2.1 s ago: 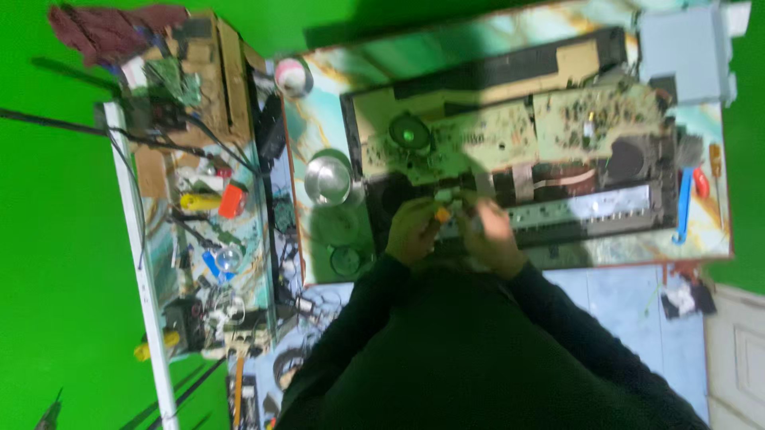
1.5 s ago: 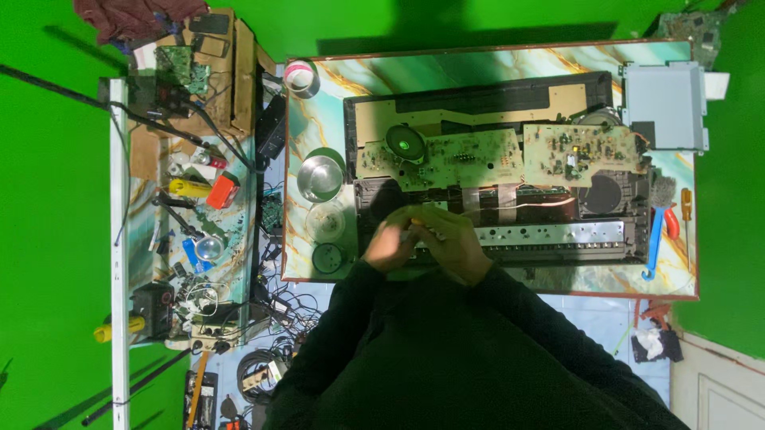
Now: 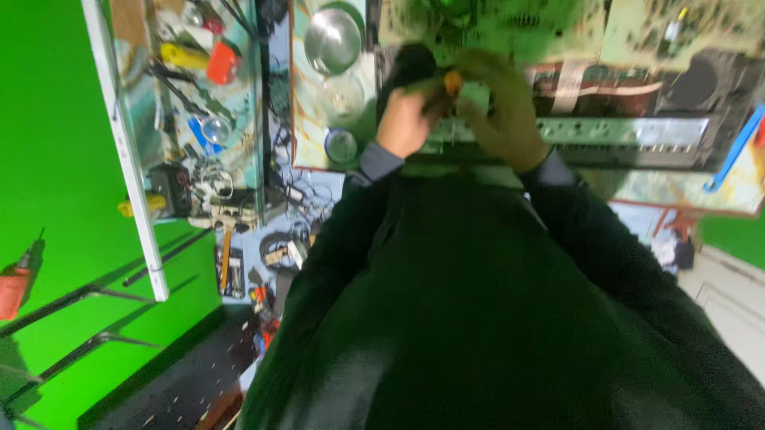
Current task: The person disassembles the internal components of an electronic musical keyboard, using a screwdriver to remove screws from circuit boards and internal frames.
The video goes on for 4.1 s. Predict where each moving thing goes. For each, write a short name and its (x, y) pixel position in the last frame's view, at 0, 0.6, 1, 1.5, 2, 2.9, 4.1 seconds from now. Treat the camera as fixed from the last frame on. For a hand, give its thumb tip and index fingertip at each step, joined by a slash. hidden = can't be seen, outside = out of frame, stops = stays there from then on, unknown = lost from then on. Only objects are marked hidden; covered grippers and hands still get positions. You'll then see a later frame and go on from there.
orange and black screwdriver: (452, 86) (503, 99) (526, 122) (525, 126) (501, 126) (495, 104) (517, 81)
left hand: (442, 105)/(449, 86) (447, 97)/(450, 90) (438, 124)/(448, 104) (437, 123)/(450, 103) (438, 120)/(448, 96) (494, 109)/(507, 88) (517, 88)/(527, 66)
right hand: (468, 94)/(464, 67) (461, 106)/(468, 106) (471, 114)/(473, 110) (469, 112)/(472, 108) (470, 118)/(468, 109) (486, 116)/(486, 95) (522, 82)/(525, 66)

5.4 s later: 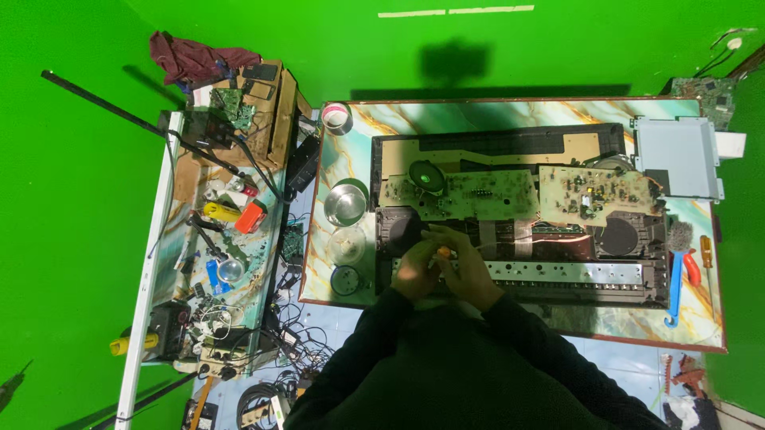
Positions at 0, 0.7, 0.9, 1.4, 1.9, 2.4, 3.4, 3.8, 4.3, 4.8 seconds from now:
orange and black screwdriver: (443, 254) (440, 248) (434, 248) (435, 247) (432, 248) stops

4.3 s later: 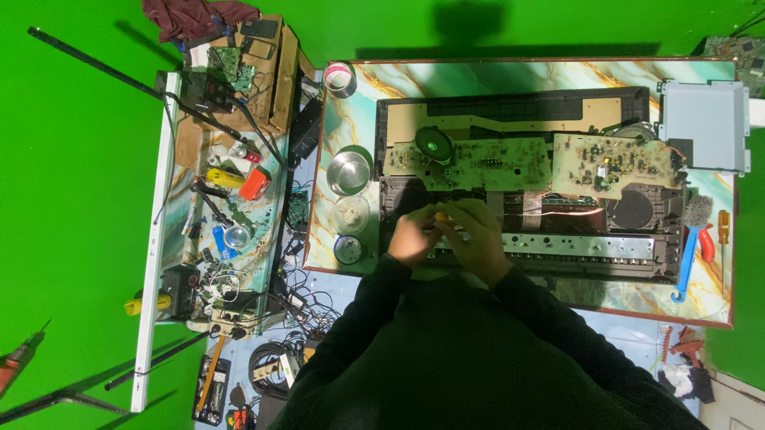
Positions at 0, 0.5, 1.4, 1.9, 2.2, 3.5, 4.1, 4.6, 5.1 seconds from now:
orange and black screwdriver: (440, 220) (441, 222) (438, 214) (434, 214) (430, 203) (459, 225) (443, 247) (416, 292) (343, 328)
left hand: (440, 226)/(444, 209) (444, 230)/(450, 212) (454, 220)/(455, 217) (451, 222)/(453, 221) (445, 214)/(448, 212) (444, 241)/(442, 244) (440, 284)/(442, 282) (420, 329)/(424, 330) (345, 358)/(356, 346)
right hand: (441, 223)/(441, 206) (442, 226)/(441, 210) (457, 237)/(460, 232) (458, 238)/(460, 232) (460, 242)/(462, 237) (457, 248)/(460, 242) (449, 293)/(452, 285) (437, 338)/(435, 328) (361, 357)/(360, 347)

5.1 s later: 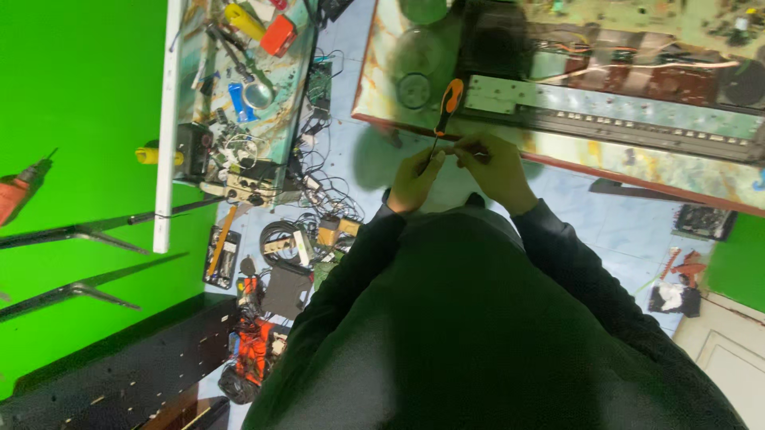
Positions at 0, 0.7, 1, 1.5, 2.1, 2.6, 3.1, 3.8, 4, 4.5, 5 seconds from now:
orange and black screwdriver: (442, 124) (333, 98) (332, 80) (394, 53) (546, 46) (599, 36) outside outside outside outside outside
left hand: (442, 155)/(450, 150) (329, 127)/(344, 130) (328, 109)/(343, 110) (386, 83)/(401, 90) (522, 72)/(529, 84) (570, 65)/(571, 77) (626, 15)/(619, 29) outside outside outside outside
right hand: (461, 153)/(459, 145) (343, 130)/(345, 124) (345, 105)/(348, 96) (406, 85)/(408, 86) (533, 87)/(540, 85) (583, 75)/(590, 78) (653, 20)/(655, 23) outside outside outside outside

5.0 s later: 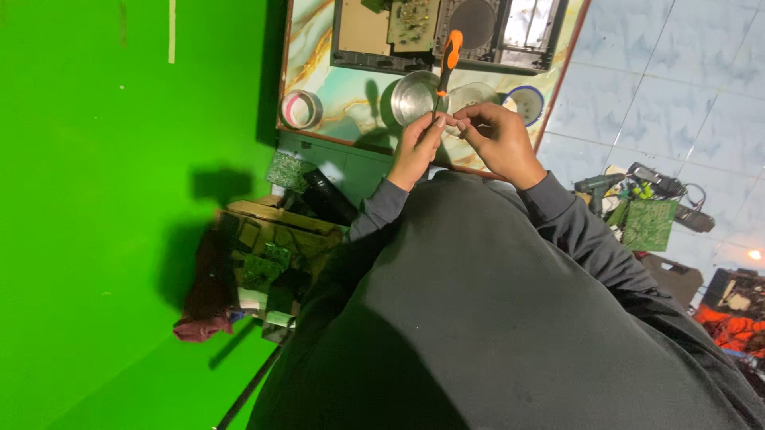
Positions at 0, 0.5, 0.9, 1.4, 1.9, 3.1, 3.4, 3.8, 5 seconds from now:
orange and black screwdriver: (445, 81) (416, 57) (387, 70) (396, 73) (425, 89) (443, 94) (454, 84) (458, 92) (487, 86)
left hand: (441, 120)/(455, 124) (412, 98)/(428, 102) (389, 111)/(403, 114) (398, 107)/(411, 113) (420, 119)/(427, 118) (439, 125)/(436, 134) (448, 121)/(445, 127) (451, 114)/(449, 129) (462, 124)/(467, 128)
right hand: (462, 125)/(463, 118) (431, 101)/(436, 95) (407, 113)/(408, 107) (414, 112)/(417, 107) (445, 124)/(446, 120) (456, 124)/(463, 123) (473, 107)/(473, 115) (481, 111)/(475, 126) (477, 104)/(473, 92)

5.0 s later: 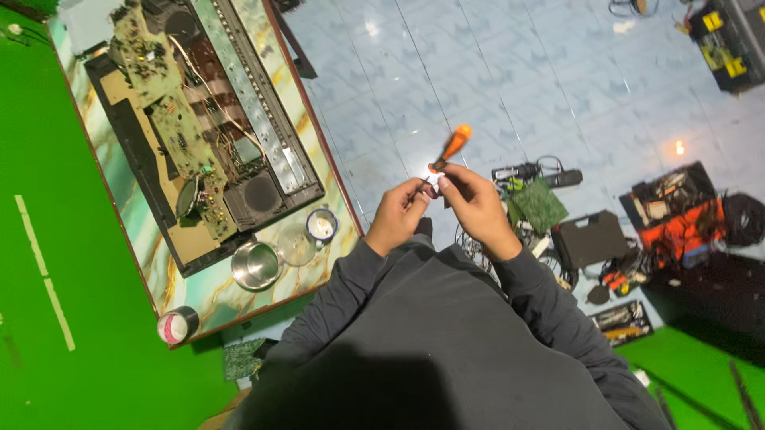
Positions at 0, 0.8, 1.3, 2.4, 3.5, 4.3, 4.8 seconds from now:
orange and black screwdriver: (443, 158) (437, 177) (446, 168) (372, 157) (375, 187) stops
left hand: (428, 195)/(433, 196) (397, 211)/(402, 202) (390, 222)/(390, 211) (361, 233)/(342, 228) (361, 229)/(353, 232) stops
right hand: (441, 179)/(432, 166) (410, 199)/(409, 195) (393, 215)/(394, 211) (350, 223)/(344, 219) (345, 222)/(344, 216) stops

